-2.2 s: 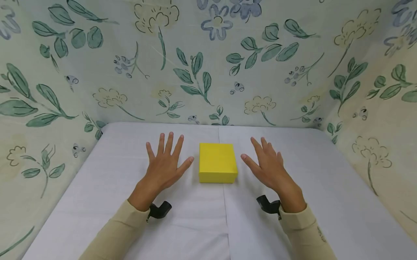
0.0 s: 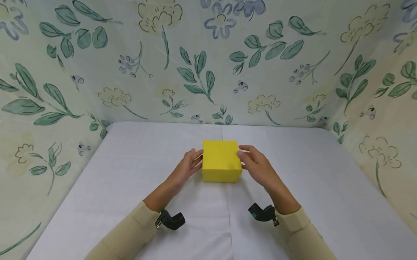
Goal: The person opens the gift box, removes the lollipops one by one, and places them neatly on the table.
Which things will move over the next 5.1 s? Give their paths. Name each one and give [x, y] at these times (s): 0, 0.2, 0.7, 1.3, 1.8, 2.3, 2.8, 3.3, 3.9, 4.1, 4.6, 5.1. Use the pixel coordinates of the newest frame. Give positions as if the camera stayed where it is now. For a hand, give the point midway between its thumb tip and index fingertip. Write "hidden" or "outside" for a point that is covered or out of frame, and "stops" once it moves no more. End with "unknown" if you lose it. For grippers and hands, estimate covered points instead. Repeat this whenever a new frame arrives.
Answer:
yellow box lid: [222, 157] [222, 156] [221, 153] [204, 149] [184, 147] [175, 148] [170, 143] [161, 149] [160, 157] [157, 159] stops
left hand: [203, 148] [203, 147] [201, 144] [184, 139] [164, 134] [155, 133] [148, 139] [138, 147] [135, 158] [134, 160] [135, 163] [138, 149]
right hand: [241, 150] [242, 149] [243, 144] [228, 138] [210, 130] [198, 130] [190, 134] [183, 145] [177, 166] [174, 171] [174, 178] [183, 171]

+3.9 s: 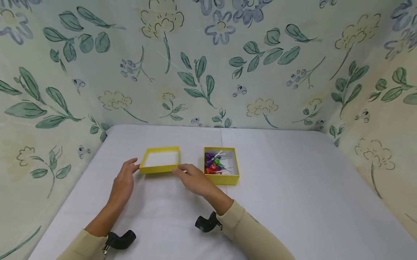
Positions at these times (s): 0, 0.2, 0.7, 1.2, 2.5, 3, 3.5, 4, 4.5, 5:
left hand: [136, 161] [135, 162] [136, 166] [139, 152] [200, 145] [206, 151] [208, 154] [208, 155] unknown
right hand: [178, 168] [175, 173] [175, 180] [184, 173] [211, 152] [212, 155] [211, 159] stops

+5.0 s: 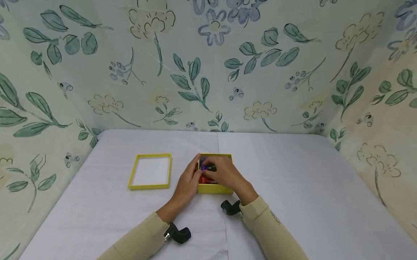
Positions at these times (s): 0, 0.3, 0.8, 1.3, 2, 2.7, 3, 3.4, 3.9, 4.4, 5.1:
purple lollipop: [203, 168] [204, 166] [209, 160] [224, 153] [241, 149] [245, 154] [244, 157] [243, 160] stops
right hand: [205, 170] [205, 167] [210, 161] [226, 152] [243, 150] [247, 155] [247, 157] [246, 160] [247, 159] [249, 156] [240, 152]

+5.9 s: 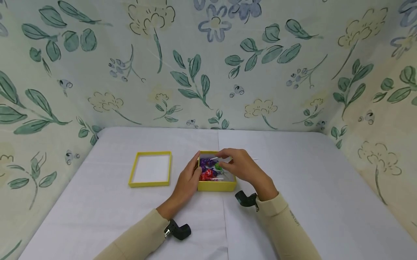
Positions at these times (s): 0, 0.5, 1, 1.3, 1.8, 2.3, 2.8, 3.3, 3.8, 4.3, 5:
red lollipop: [209, 173] [209, 173] [209, 173] [207, 172] [208, 170] [208, 169] [212, 163] [222, 156] [236, 153] [245, 155] [246, 162]
right hand: [220, 161] [213, 169] [212, 173] [210, 175] [210, 172] [211, 170] [214, 165] [225, 157] [238, 156] [247, 156] [248, 164]

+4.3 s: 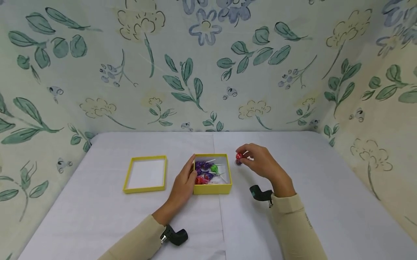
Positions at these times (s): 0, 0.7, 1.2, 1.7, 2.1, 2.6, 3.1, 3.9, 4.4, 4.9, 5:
red lollipop: [239, 156] [241, 163] stops
right hand: [242, 157] [243, 165] [242, 167] [242, 168] [242, 168] [244, 166] [239, 164] [212, 169] [210, 172] [209, 176] [209, 177]

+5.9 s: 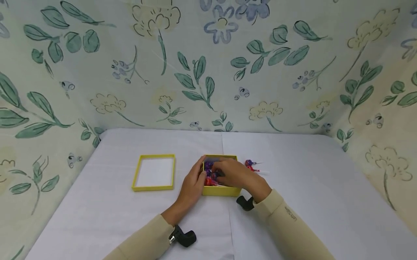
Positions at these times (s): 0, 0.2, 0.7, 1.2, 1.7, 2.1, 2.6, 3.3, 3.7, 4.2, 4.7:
purple lollipop: [214, 176] [214, 173] [213, 166] [219, 163] [232, 163] [242, 167] [250, 170] [253, 172] [253, 175] stops
right hand: [217, 178] [217, 176] [216, 168] [221, 166] [235, 166] [245, 170] [252, 172] [255, 175] [255, 177] stops

